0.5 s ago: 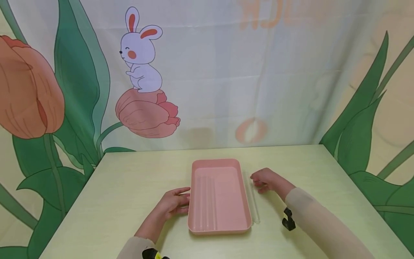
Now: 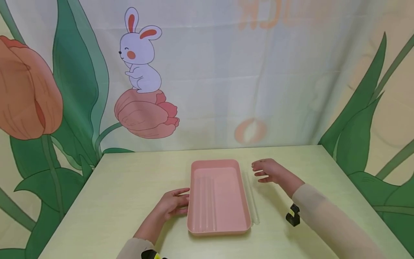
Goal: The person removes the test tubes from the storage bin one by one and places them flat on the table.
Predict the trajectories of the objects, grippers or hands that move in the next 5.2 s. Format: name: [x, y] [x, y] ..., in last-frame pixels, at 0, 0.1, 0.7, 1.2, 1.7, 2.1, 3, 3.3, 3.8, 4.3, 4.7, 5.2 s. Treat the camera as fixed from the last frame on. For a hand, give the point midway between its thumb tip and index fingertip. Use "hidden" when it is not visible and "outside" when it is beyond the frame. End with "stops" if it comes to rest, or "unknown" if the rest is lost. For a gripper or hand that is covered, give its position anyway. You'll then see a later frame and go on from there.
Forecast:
right hand: [243, 161] [242, 159] [231, 157] [221, 164] [214, 169] [210, 171] [208, 177] [209, 178] [207, 180] stops

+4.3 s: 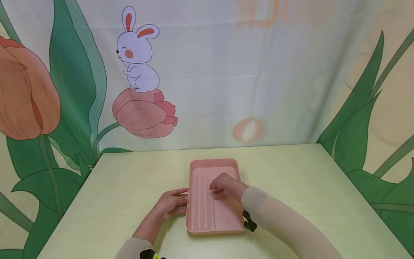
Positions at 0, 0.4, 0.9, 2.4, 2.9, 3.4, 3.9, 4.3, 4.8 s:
clear test tube: [211, 204] [211, 204] [212, 202] [223, 193] [231, 189] [243, 187] [251, 190] [256, 191] [256, 195]
right hand: [206, 180] [205, 181] [206, 181] [214, 166] [222, 163] [231, 162] [239, 165] [242, 169] [242, 171]

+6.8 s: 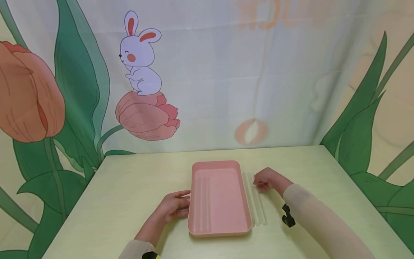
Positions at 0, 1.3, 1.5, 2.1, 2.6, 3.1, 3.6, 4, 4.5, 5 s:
right hand: [243, 176] [244, 174] [245, 174] [247, 168] [245, 161] [235, 159] [223, 163] [214, 165] [207, 171] [205, 176]

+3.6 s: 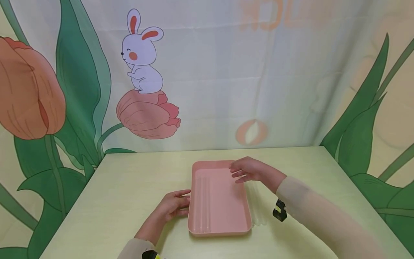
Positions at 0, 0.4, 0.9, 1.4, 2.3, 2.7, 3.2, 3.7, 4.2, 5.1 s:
clear test tube: [208, 205] [208, 205] [208, 205] [208, 205] [208, 205] [207, 205] [208, 205] [208, 203] [211, 198] [220, 190]
right hand: [223, 163] [214, 165] [207, 170] [205, 176] [202, 180] [202, 180] [202, 180] [202, 180] [205, 172] [213, 162]

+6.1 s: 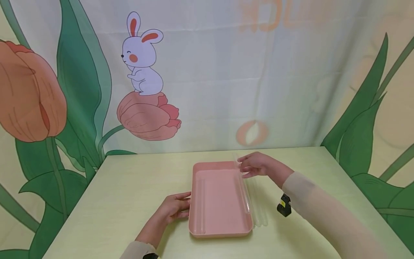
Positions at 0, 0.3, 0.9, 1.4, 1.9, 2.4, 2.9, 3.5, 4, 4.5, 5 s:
clear test tube: [242, 186] [250, 186] [262, 188] [266, 192] [266, 196] stops
right hand: [230, 160] [237, 162] [247, 164] [251, 168] [250, 172] [249, 174] [249, 175] [248, 175] [249, 175] [252, 171] [251, 160]

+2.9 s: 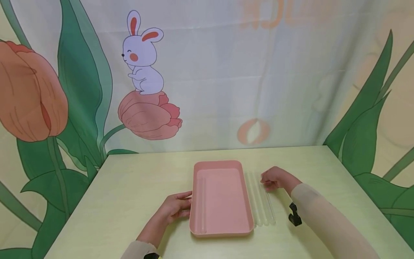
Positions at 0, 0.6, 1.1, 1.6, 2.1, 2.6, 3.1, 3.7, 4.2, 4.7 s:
right hand: [251, 174] [249, 175] [250, 175] [253, 171] [252, 159] [239, 154] [221, 158] [213, 164] [206, 168] [203, 173]

